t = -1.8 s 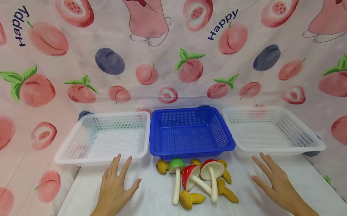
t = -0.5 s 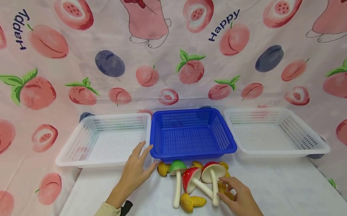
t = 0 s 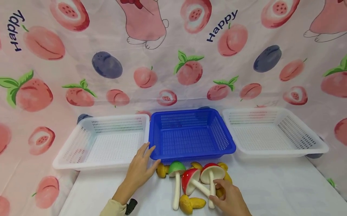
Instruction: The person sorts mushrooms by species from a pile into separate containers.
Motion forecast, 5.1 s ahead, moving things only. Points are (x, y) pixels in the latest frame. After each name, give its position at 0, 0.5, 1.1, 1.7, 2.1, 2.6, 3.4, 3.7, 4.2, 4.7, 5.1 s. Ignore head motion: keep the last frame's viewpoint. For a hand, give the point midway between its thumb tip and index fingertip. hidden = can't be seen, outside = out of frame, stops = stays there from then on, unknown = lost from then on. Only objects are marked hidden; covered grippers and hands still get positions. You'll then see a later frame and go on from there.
red-capped mushroom with white stem: (212, 177) (213, 176) (219, 175) (223, 167) (228, 158) (235, 148) (242, 136) (243, 131) (245, 126) (245, 126) (243, 129)
right hand: (212, 189) (217, 187) (226, 188) (229, 181) (235, 170) (242, 160) (248, 146) (250, 140) (251, 136) stops

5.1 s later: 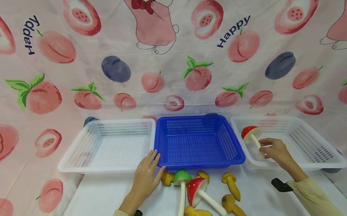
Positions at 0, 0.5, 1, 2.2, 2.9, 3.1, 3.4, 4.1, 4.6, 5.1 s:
red-capped mushroom with white stem: (201, 193) (201, 193) (201, 193) (201, 193) (201, 193) (201, 193) (201, 193) (200, 193) (203, 191) (207, 185)
right hand: (260, 146) (257, 152) (257, 151) (244, 159) (227, 179) (223, 184) (217, 190) (207, 201) (210, 199) (214, 191)

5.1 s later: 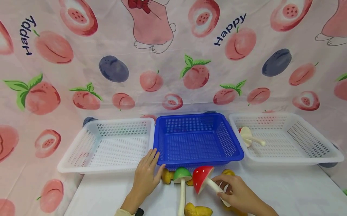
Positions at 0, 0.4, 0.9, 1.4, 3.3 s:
red-capped mushroom with white stem: (207, 181) (214, 176) (223, 167) (231, 162) (263, 136)
right hand: (214, 187) (220, 182) (230, 175) (238, 169) (268, 143)

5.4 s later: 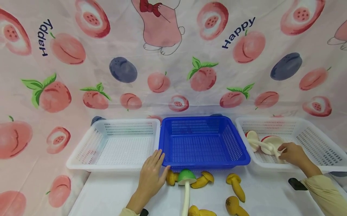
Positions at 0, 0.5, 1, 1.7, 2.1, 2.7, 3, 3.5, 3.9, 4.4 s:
yellow mushroom with small cap: (236, 187) (236, 187) (236, 187) (236, 187) (236, 187) (236, 187) (236, 187) (235, 184) (235, 183) (234, 178)
right hand: (279, 153) (279, 149) (278, 152) (271, 166) (260, 173) (246, 179) (240, 182) (234, 185) (234, 185) (234, 180)

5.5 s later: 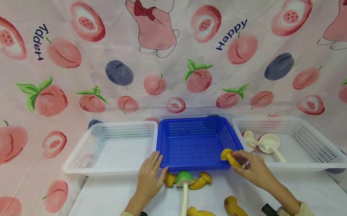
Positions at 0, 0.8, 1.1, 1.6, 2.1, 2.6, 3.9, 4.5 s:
yellow mushroom with small cap: (232, 159) (227, 150) (225, 148) (220, 145) (217, 145) (215, 148) stops
right hand: (231, 161) (227, 152) (225, 149) (221, 147) (217, 146) (215, 148) (217, 148) (220, 155)

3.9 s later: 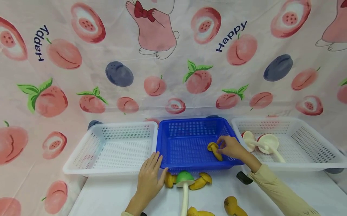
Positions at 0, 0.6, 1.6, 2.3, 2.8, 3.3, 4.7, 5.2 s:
yellow mushroom with dark-spotted cap: (235, 209) (235, 209) (235, 209) (235, 209) (235, 209) (234, 206) (225, 177) (220, 161)
right hand: (217, 148) (220, 155) (230, 176) (232, 189) (233, 204) (231, 206) (224, 179) (220, 163)

